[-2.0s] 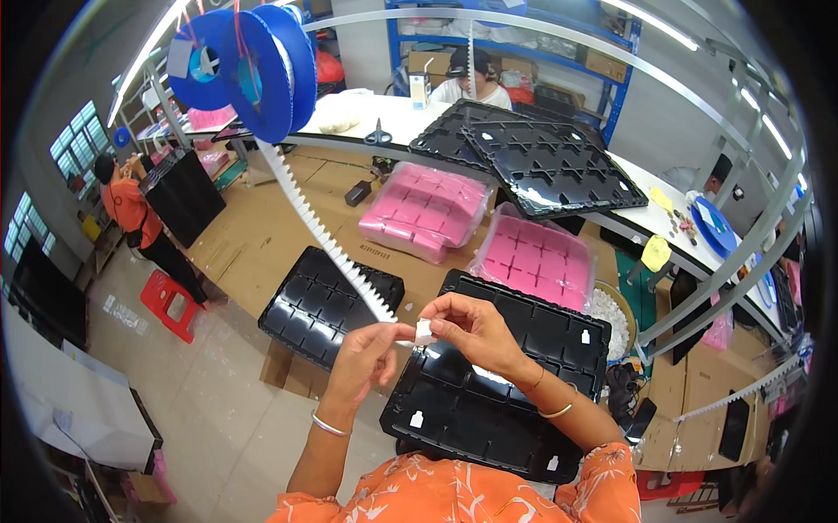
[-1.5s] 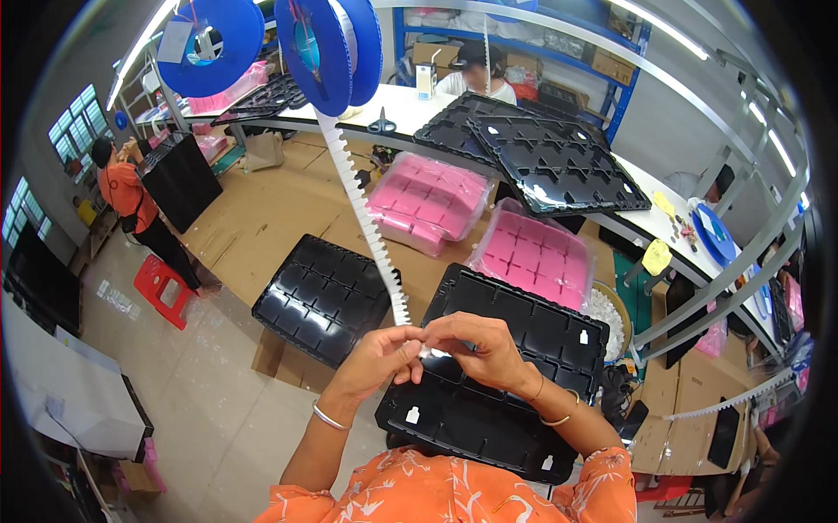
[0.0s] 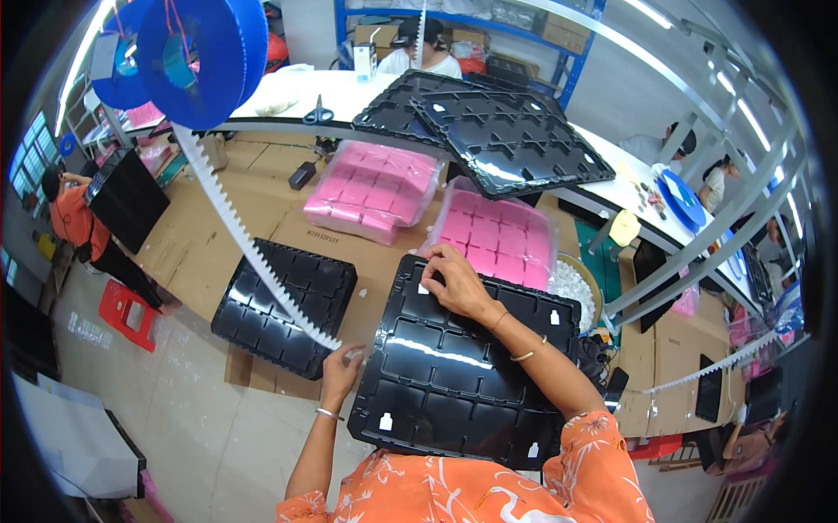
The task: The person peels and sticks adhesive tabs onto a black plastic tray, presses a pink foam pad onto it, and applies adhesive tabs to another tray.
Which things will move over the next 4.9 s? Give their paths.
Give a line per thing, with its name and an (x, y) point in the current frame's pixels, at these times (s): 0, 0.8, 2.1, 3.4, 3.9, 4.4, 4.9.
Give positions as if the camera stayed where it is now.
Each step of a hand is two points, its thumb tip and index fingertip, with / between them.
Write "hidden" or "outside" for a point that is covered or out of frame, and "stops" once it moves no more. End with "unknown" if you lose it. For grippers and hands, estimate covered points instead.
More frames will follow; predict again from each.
white strip of adhesive tabs: (249, 248) (268, 237) stops
small white adhesive tab: (424, 288) (426, 287) (413, 261) hidden hidden hidden hidden
small white adhesive tab: (554, 316) (554, 316) (554, 316) (548, 316) (546, 318) (581, 368) hidden
left hand: (360, 358)/(360, 347) (392, 356)/(382, 321) (389, 357)/(380, 320) unknown
right hand: (428, 282)/(433, 279) (433, 277)/(437, 276) (425, 278)/(423, 271) (555, 310)/(557, 310) (551, 317)/(555, 315) (571, 375)/(572, 375) (538, 447)/(537, 440)

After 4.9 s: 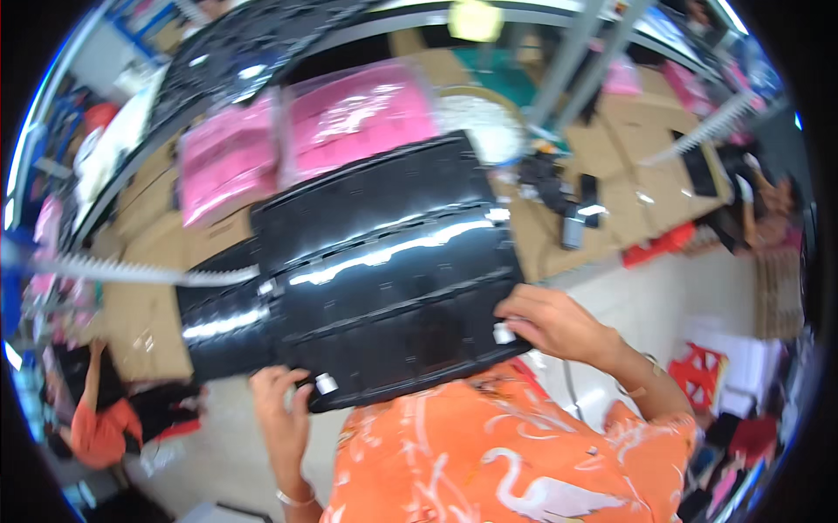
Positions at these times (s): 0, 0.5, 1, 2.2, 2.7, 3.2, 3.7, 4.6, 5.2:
small white adhesive tab: (503, 332) (506, 338) (493, 368) hidden hidden hidden hidden hidden hidden
left hand: (307, 389)/(302, 375) (323, 379)/(324, 376) (332, 388)/(322, 385) unknown
right hand: (514, 329)/(509, 320) (514, 334)/(516, 325) (497, 361)/(497, 357) (529, 155)/(524, 147) (589, 190)/(603, 186) (577, 214)/(604, 208) (577, 211)/(603, 207) (477, 172)/(475, 164) (454, 149)/(448, 142)

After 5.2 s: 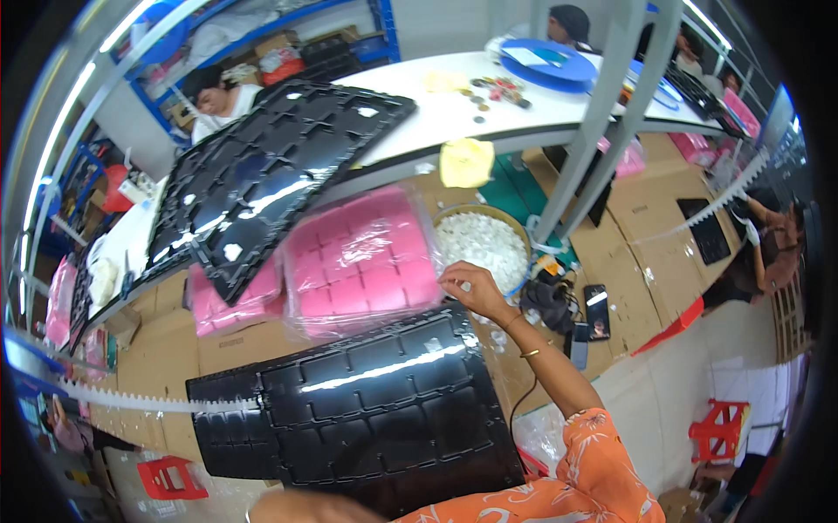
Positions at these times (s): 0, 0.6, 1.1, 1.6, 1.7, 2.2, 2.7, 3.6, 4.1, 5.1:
pink foam pad: hidden (365, 262) (372, 268) (347, 329) (357, 354) (372, 367) (392, 354) (377, 419) (384, 426) (390, 425)
left hand: outside (318, 319)/(312, 314) (304, 290)/(304, 291) (262, 388)/(268, 380) (274, 424)/(274, 413) (299, 379)/(281, 352) (312, 330)/(306, 322) (310, 480)/(303, 462) (315, 484)/(311, 468) (302, 400)/(274, 374)
right hand: (450, 288)/(444, 281) (423, 289)/(425, 282) (424, 269)/(423, 262) (439, 332)/(439, 325) (447, 376)/(447, 368) (453, 417)/(454, 410) (462, 410)/(462, 404) (479, 482)/(480, 473) (483, 484)/(486, 474) (446, 346)/(460, 303)

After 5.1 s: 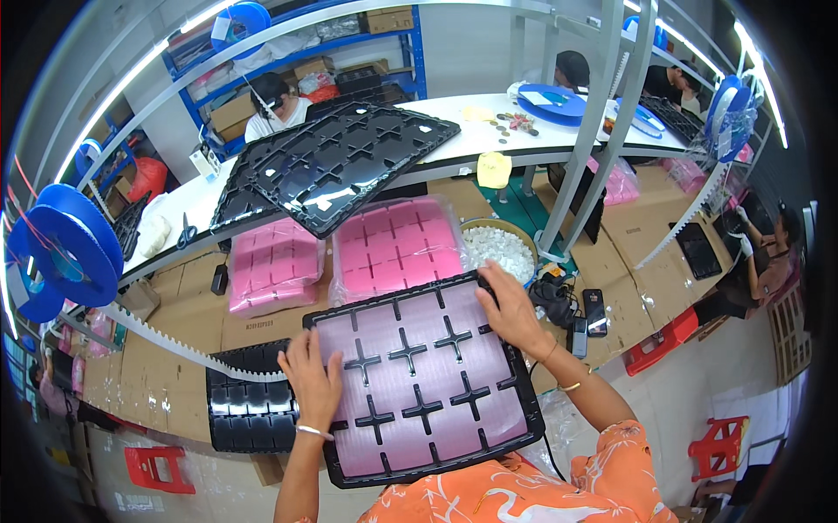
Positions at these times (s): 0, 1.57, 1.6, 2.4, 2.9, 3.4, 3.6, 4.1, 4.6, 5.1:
black plastic tray: (420, 379) (420, 378) (417, 377) (238, 442) (167, 479) (244, 405) (249, 405) (240, 404) (236, 402) (223, 416)
pink foam pad: (418, 380) (424, 377) (422, 375) (291, 383) hidden hidden hidden hidden hidden hidden
left hand: (339, 355)/(316, 329) (365, 467)/(330, 422) (363, 469)/(328, 422) (285, 492)/(270, 477) (228, 513)/(222, 513) (279, 439)/(274, 444) (288, 443)/(280, 454) (282, 442)/(265, 456) (281, 438)/(263, 447) (271, 374)/(256, 376)
right hand: (470, 303)/(481, 272) (523, 423)/(539, 354) (524, 422)/(537, 354) (416, 459)/(403, 333) (386, 445)/(360, 432) (400, 436)/(382, 427) (393, 435)/(377, 428) (395, 440)/(379, 434) (401, 452)/(384, 445) (391, 452)/(374, 447)

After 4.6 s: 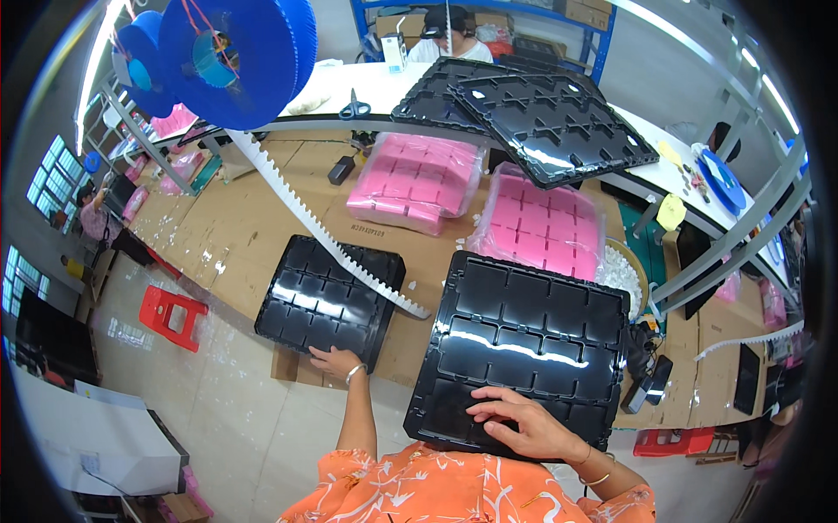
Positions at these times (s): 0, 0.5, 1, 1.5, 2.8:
white strip of adhesive tabs: (317, 233) (309, 233) (323, 258) (322, 308) (313, 295)
small white adhesive tab: hidden hidden hidden (474, 379) (474, 279)
left hand: (332, 349)/(308, 351) (358, 285)/(340, 280) (370, 318)/(381, 317) (417, 371)/(426, 368) (418, 388)/(413, 377)
right hand: (491, 426)/(475, 412) (490, 424)/(473, 411) (448, 366)/(447, 319) (453, 387)/(455, 378) (480, 272)/(484, 268)

